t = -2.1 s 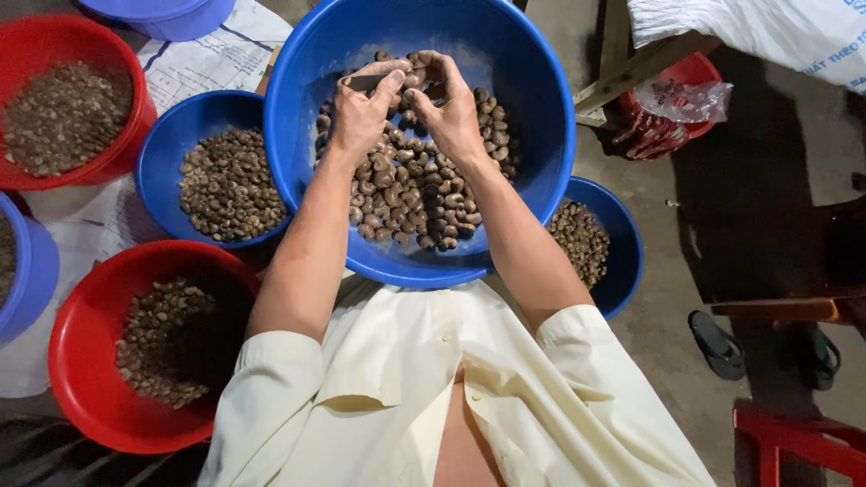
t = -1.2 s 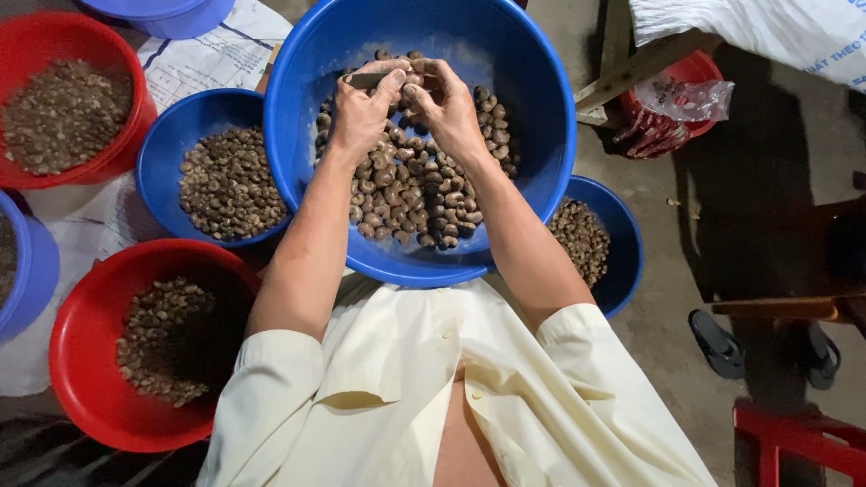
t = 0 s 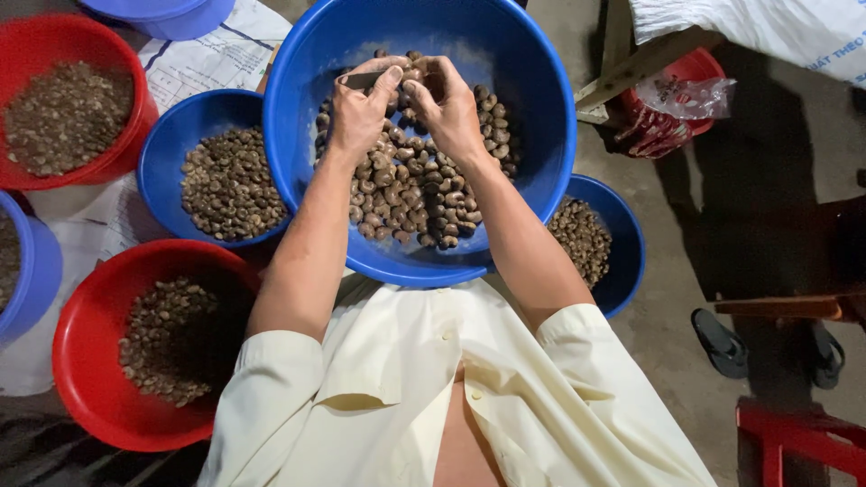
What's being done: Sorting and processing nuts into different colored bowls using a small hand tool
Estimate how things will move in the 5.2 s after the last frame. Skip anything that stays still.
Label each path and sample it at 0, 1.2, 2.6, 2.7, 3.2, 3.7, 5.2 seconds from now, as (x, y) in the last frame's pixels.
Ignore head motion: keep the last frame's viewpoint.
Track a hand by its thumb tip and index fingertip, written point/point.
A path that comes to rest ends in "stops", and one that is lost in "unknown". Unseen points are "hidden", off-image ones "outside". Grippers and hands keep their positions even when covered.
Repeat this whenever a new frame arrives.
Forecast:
small dark metal knife: (361, 81) (365, 82) (369, 82) (367, 83) (352, 100) (324, 161) (335, 167)
left hand: (399, 70)/(406, 62) (402, 72)/(408, 64) (404, 72)/(411, 66) (403, 71)/(410, 64) (380, 85)/(388, 76) (352, 143)/(358, 133) (361, 148)/(369, 137)
right hand: (407, 84)/(412, 72) (411, 74)/(411, 76) (412, 80)/(417, 66) (412, 76)/(417, 67) (534, 94)/(543, 75) (584, 196)/(602, 182) (388, 134)/(385, 130)

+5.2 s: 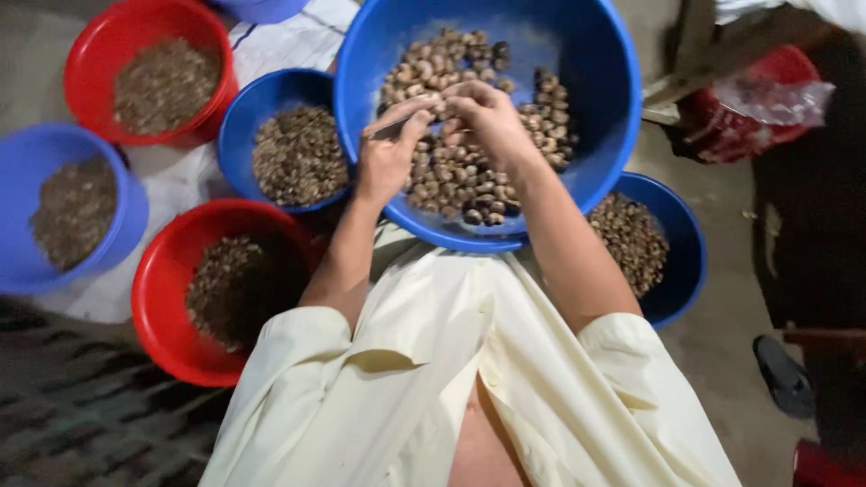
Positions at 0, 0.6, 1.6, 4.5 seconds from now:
small dark metal knife: (392, 129) (386, 130) (379, 131) (403, 111)
left hand: (419, 111)/(428, 102) (415, 116)/(425, 104) (413, 115)/(420, 104) (438, 101)/(443, 96)
right hand: (445, 105)/(443, 101) (429, 107)/(435, 94) (423, 128)/(424, 95) unknown

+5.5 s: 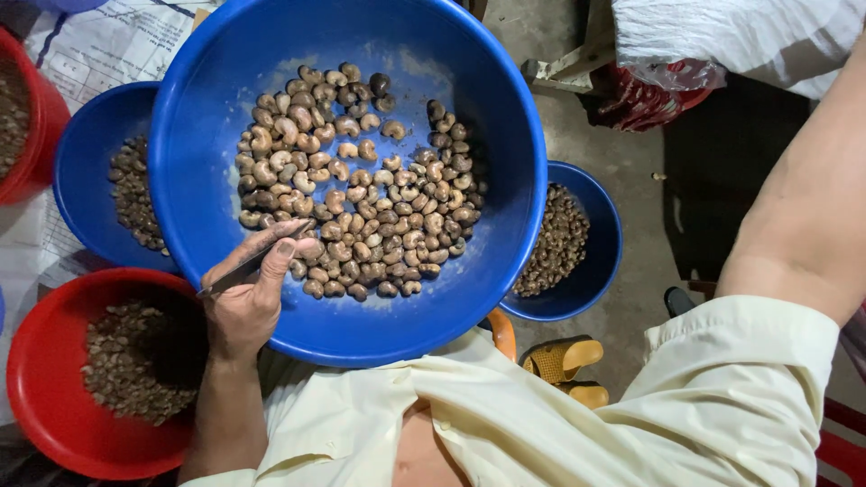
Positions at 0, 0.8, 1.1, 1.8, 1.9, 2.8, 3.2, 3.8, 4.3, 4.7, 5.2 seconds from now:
small dark metal knife: (246, 268) (249, 279) (219, 264) (231, 277) (231, 276) (234, 285) (230, 282) (227, 270) (243, 271) (241, 265) (237, 273)
brown cashew nut: hidden hidden hidden hidden hidden (292, 224) (284, 228) (288, 223) (300, 202) (299, 206) (297, 210)
left hand: (292, 238)/(298, 224) (298, 253)/(304, 240) (267, 243)/(281, 224) (271, 252)/(283, 232) (271, 253)/(282, 232) (277, 255)/(282, 239) (273, 253)/(279, 237) (275, 240)/(279, 229) (291, 243)/(297, 231) (280, 238)/(284, 222) (280, 241)/(281, 229)

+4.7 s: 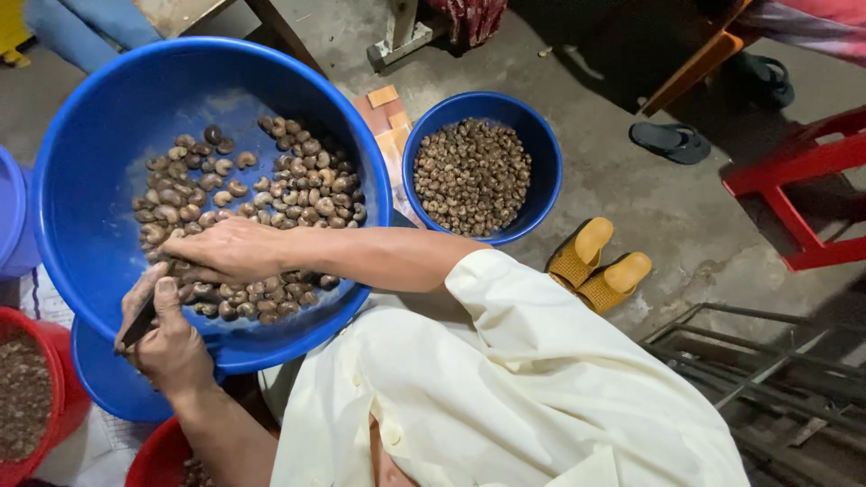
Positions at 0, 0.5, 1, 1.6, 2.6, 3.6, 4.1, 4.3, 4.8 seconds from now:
left hand: (158, 282)/(158, 270) (158, 283)/(152, 274) (156, 289)/(154, 277) (150, 288)/(147, 276) (149, 303)/(150, 285) (167, 293)/(172, 277) (178, 288)/(183, 275) (177, 289)/(182, 275) (151, 292)/(155, 278)
right hand: (187, 279)/(169, 251) (189, 288)/(157, 255) (186, 286)/(161, 256) (174, 258)/(162, 262) (215, 196)/(204, 188) (229, 228)/(203, 208) (255, 213)/(233, 207) (257, 230)/(230, 206) (189, 273)/(174, 249)

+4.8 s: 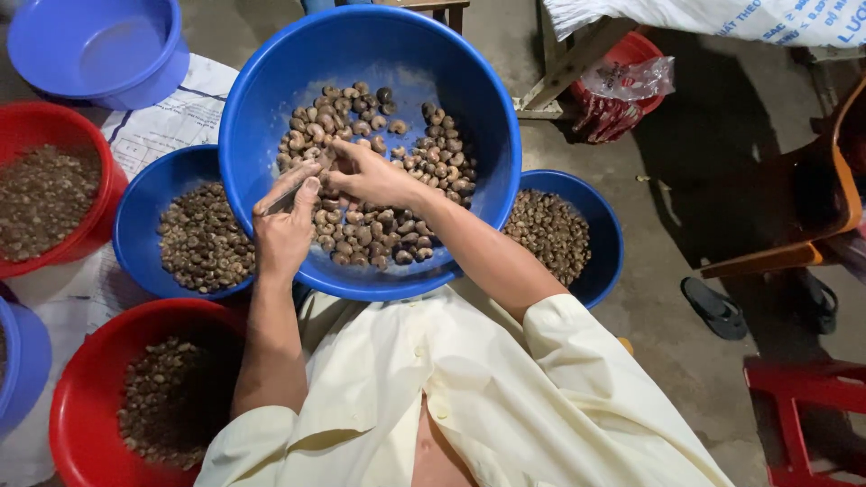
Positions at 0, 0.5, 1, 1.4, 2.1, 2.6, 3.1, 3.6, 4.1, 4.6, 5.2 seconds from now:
small dark metal knife: (284, 199) (268, 200) (274, 199) (276, 198) (270, 200) (271, 199) (276, 198) (266, 201) (263, 202) (271, 202) (282, 196)
brown cashew nut: (326, 158) (311, 163) (319, 158) (317, 160) (312, 163) (312, 163) (312, 162) (308, 161) (308, 162) (436, 176) (542, 188)
left hand: (313, 175)/(318, 166) (298, 173)/(305, 161) (307, 173)/(312, 164) (304, 173)/(308, 164) (301, 174)/(307, 164) (302, 174)/(308, 165) (303, 175)/(307, 165) (297, 175)/(302, 163) (294, 176)/(298, 161) (294, 177)/(303, 165) (309, 180)/(319, 169)
right hand: (330, 179)/(324, 155) (312, 177)/(317, 171) (311, 178)/(315, 173) (308, 185)/(313, 166) (318, 182)/(321, 170) (319, 176)/(319, 169) (320, 172)/(315, 163) (314, 167)/(310, 172) (315, 161)/(314, 174) (360, 141)/(356, 139) (553, 183)/(554, 185)

